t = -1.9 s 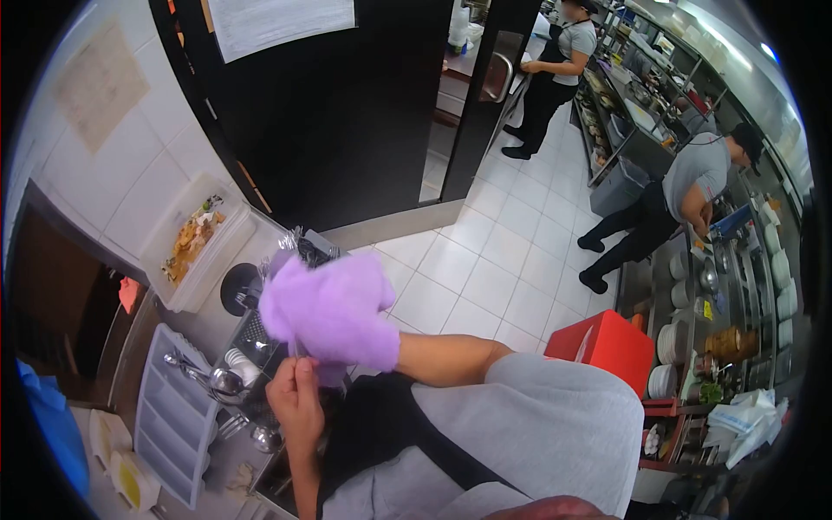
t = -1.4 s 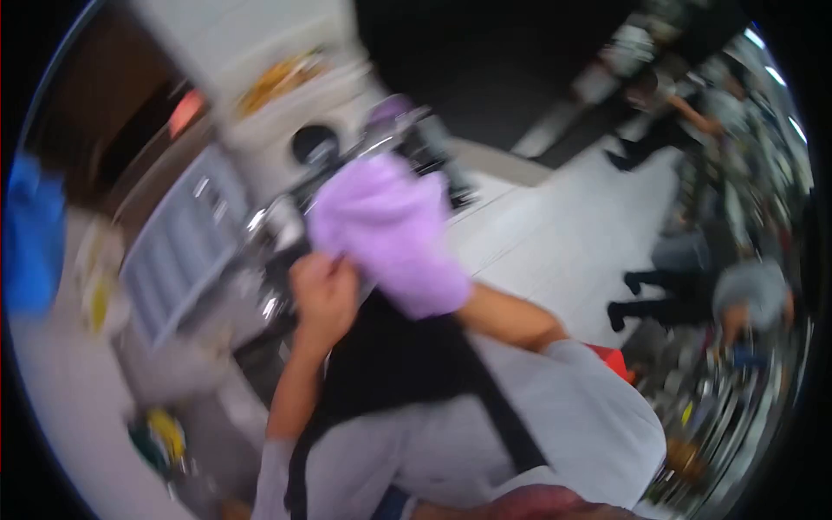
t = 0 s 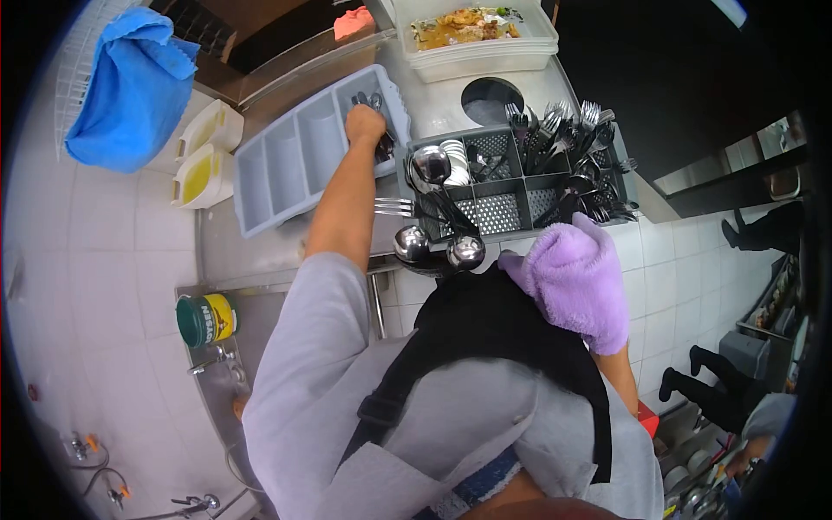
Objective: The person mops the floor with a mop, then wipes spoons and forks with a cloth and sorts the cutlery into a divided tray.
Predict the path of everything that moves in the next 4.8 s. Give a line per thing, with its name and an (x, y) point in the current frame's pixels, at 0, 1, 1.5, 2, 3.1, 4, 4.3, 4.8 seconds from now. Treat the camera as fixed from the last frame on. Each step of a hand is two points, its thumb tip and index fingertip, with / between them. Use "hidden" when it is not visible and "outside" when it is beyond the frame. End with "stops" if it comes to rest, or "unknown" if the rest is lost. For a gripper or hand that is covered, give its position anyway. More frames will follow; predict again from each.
purple cloth: (575, 279) (635, 278) (663, 259) (644, 251) (599, 245) (587, 251) (610, 245) (642, 286)
metal spoon: hidden hidden hidden (573, 150) (604, 184) (539, 196) (555, 217) (618, 257)
left hand: (372, 116)/(366, 116) (412, 96)/(401, 89) (568, 206)/(558, 196) (570, 171)/(566, 170) (577, 229)/(567, 239) (546, 183)/(537, 168) (572, 227)/(568, 205) (591, 268)/(603, 242)
right hand: (538, 265)/(548, 245) (597, 262)/(623, 246) (623, 244)/(652, 225) (623, 223)/(645, 205) (579, 207)/(583, 196) (576, 235)/(583, 220) (587, 235)/(596, 217) (627, 261)/(630, 245)

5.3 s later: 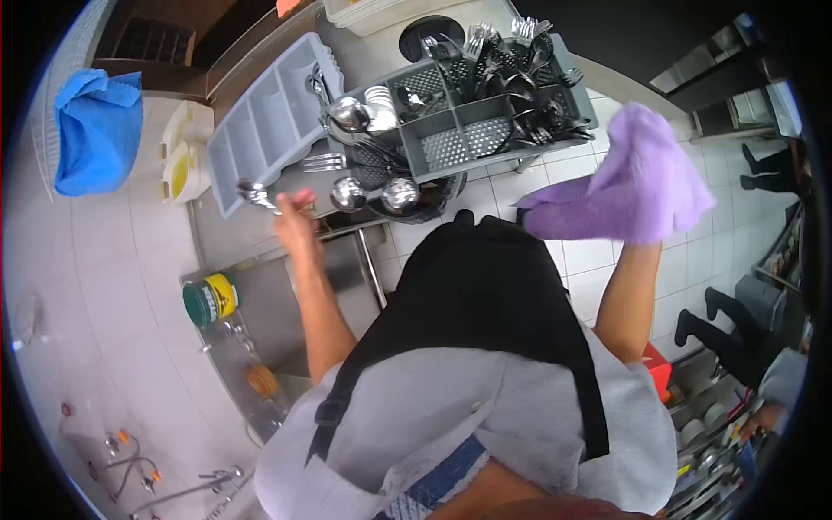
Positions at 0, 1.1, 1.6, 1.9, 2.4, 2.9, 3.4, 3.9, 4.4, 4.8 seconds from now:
purple cloth: (640, 185) (534, 415) (361, 431) (313, 355) (236, 271) (121, 165) (136, 97) (128, 108) (122, 144) (181, 193)
dark gray basket of cutlery: (455, 117) (512, 256) (451, 306) (439, 290) (439, 258) (464, 290) stops
light gray divided tray: (273, 123) (273, 123) (273, 123) (273, 123) (273, 123) (273, 123) (128, 127) (113, 148) (144, 285) (403, 298)
metal spoon: (266, 200) (306, 65) (524, 106) (553, 189) (399, 219) (281, 249) (216, 269) (149, 216) (112, 267) (426, 105)
left hand: (285, 193)/(308, 189) (330, 95)/(342, 96) (493, 117)/(474, 121) (539, 179)/(540, 179) (541, 175)/(545, 192) (404, 176)/(414, 177) (215, 250)/(226, 239) (147, 203)/(158, 190) (90, 249)/(115, 258) (301, 164)/(330, 141)
right hand: (609, 132)/(613, 127) (530, 385)/(545, 398) (362, 403)/(358, 414) (324, 334)/(320, 347) (260, 269)/(249, 271) (127, 170)/(123, 170) (123, 104)/(126, 100) (118, 110)/(117, 109) (135, 158)/(130, 159) (198, 192)/(184, 201)

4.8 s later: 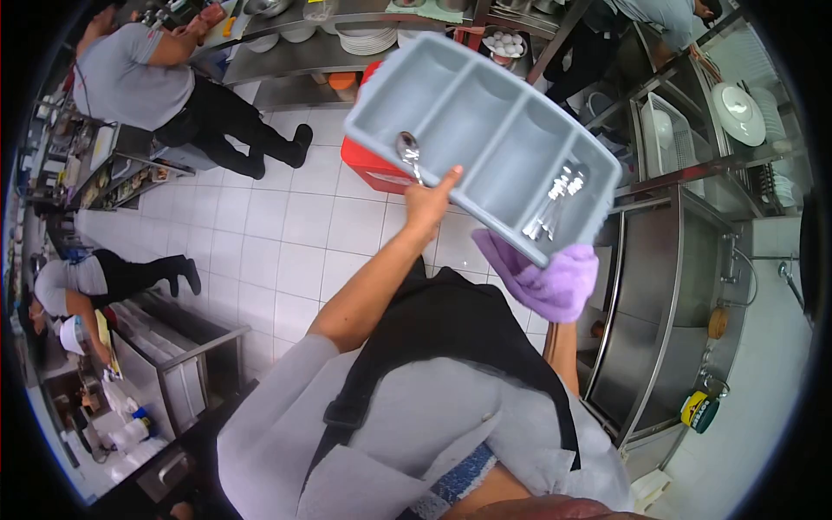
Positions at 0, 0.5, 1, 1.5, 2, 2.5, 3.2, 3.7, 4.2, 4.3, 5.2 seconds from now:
purple cloth: (551, 278) (547, 201) (538, 177) (535, 171) (532, 196) (536, 178) (551, 116) (565, 108) (535, 103) (523, 103) (566, 131)
dark gray basket of cutlery: (470, 146) (470, 146) (468, 138) (462, 141) (457, 160) (438, 127) stops
light gray divided tray: (484, 146) (400, 108) (360, 77) (388, 73) (422, 85) stops
metal spoon: (412, 156) (334, 149) (302, 115) (343, 91) (373, 117) (380, 108) (528, 119) (547, 113) (503, 76) (496, 74) hidden
left hand: (457, 174)/(447, 186) (369, 147)/(365, 159) (329, 108)/(328, 112) (369, 89)/(365, 93) (381, 121)/(383, 138) (384, 114)/(378, 126) (530, 120)/(529, 138) (547, 114)/(538, 133) (509, 74)/(501, 82) (501, 80)/(501, 92) (483, 157)/(477, 155)
right hand: (541, 268)/(550, 267) (529, 192)/(539, 194) (524, 167)/(525, 165) (515, 172)/(525, 159) (517, 193)/(522, 184) (528, 169)/(530, 169) (530, 105)/(538, 104) (537, 101)/(544, 102) (510, 104)/(516, 102) (503, 109)/(509, 108) (544, 124)/(559, 123)

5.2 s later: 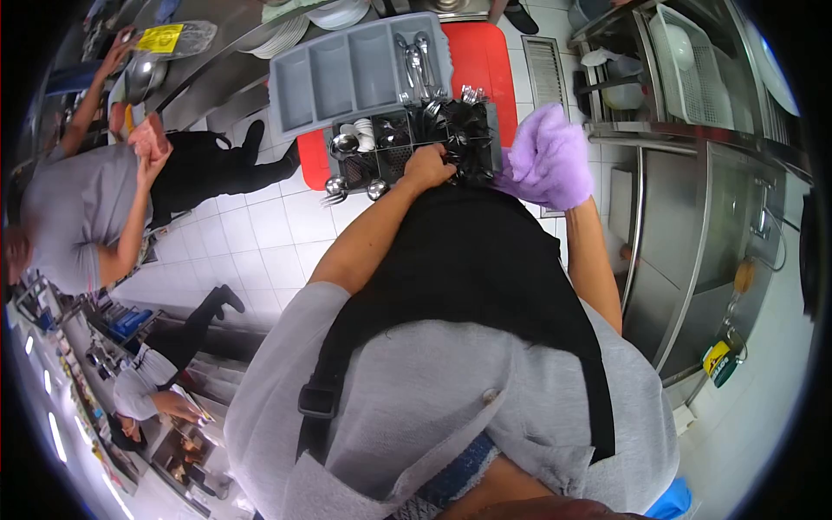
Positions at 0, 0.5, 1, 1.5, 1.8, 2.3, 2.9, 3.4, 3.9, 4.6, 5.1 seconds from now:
purple cloth: (549, 160) (494, 141) (508, 105) (489, 89) (481, 92) (452, 131) (476, 96) (460, 121) (531, 145) (540, 141) (498, 135)
metal spoon: hidden (450, 126) (472, 123) (460, 119) (434, 99) (361, 69) (446, 128) (429, 89) (401, 59) hidden hidden
left hand: (452, 168)/(445, 161) (441, 130)/(443, 126) (474, 131)/(480, 149) (463, 120)/(472, 134) (415, 95)/(417, 98) (369, 71)/(390, 84) (444, 143)/(453, 157) (437, 128)/(448, 145) (405, 82)/(400, 75) (448, 159)/(442, 157) (441, 132)/(443, 127)
right hand: (515, 155)/(539, 145) (466, 122)/(473, 123) (453, 102)/(457, 107) (433, 64)/(442, 69) (426, 54)/(441, 59) (413, 120)/(424, 126) (443, 59)/(447, 65) (437, 135)/(440, 146) (504, 149)/(517, 141) (517, 151)/(529, 152) (468, 137)/(476, 132)

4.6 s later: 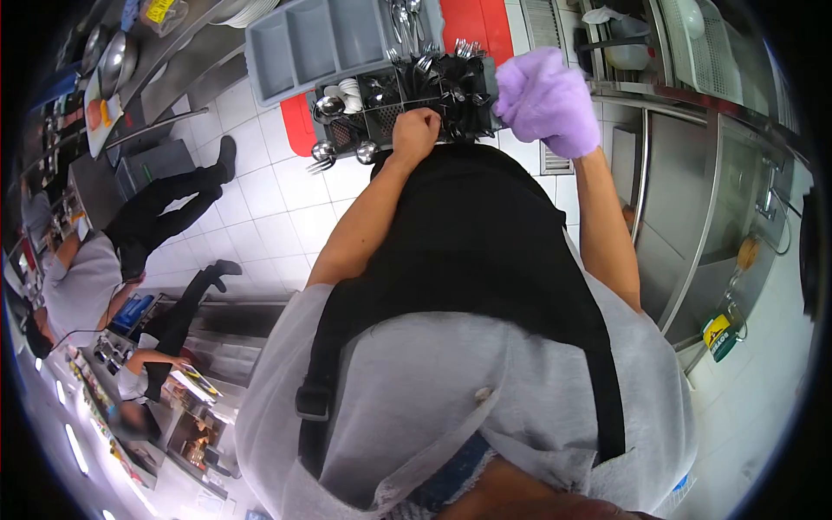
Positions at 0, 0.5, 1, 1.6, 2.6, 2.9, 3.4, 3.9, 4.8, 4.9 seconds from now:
purple cloth: (547, 100) (499, 92) (508, 72) (568, 108) (629, 25) (597, 29) (582, 25) (562, 27) (482, 106) (502, 90)
metal spoon: hidden (441, 84) (460, 90) (500, 110) (537, 69) (518, 53) (503, 71) (484, 72) (364, 28) (393, 31)
left hand: (442, 117)/(436, 115) (433, 89)/(435, 84) (456, 96)/(459, 124) (488, 109)/(489, 145) (527, 105)/(526, 149) (509, 97)/(508, 135) (497, 93)/(498, 139) (481, 107)/(484, 147) (352, 6)/(386, 15) (394, 52)/(414, 75)
right hand: (521, 110)/(535, 111) (465, 94)/(473, 89) (473, 38)/(481, 36) (532, 34)/(523, 53) outside outside outside (481, 34)/(488, 9) (457, 109)/(453, 100) (461, 93)/(457, 85)

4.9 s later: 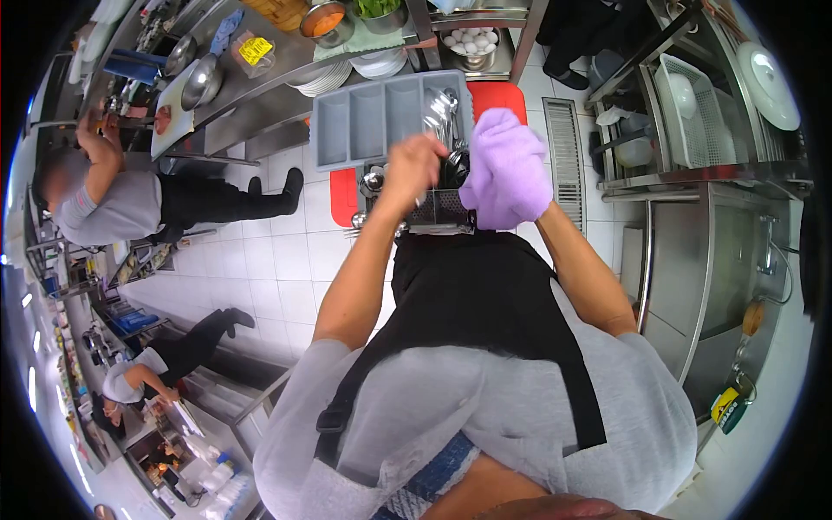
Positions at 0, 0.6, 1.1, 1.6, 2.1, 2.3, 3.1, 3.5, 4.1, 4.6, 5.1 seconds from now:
purple cloth: (506, 170) (530, 172) (546, 201) (544, 198) (541, 196) (540, 195) (541, 198) (541, 197) (540, 198) (542, 195) (544, 191)
left hand: (433, 138)/(445, 157) (437, 121)/(436, 128) (450, 124)/(442, 122) (443, 110)/(435, 109) (444, 111)/(432, 110) (446, 112)/(435, 113) (454, 123)/(435, 109) (453, 121)/(435, 112) (454, 120)/(433, 110) (450, 119)/(433, 107) (450, 115)/(432, 102)
right hand: (476, 172)/(474, 165) (519, 171)/(520, 164) (539, 205)/(542, 196) (534, 206)/(540, 195) (530, 204)/(537, 192) (528, 203)/(536, 190) (527, 210)/(538, 193) stops

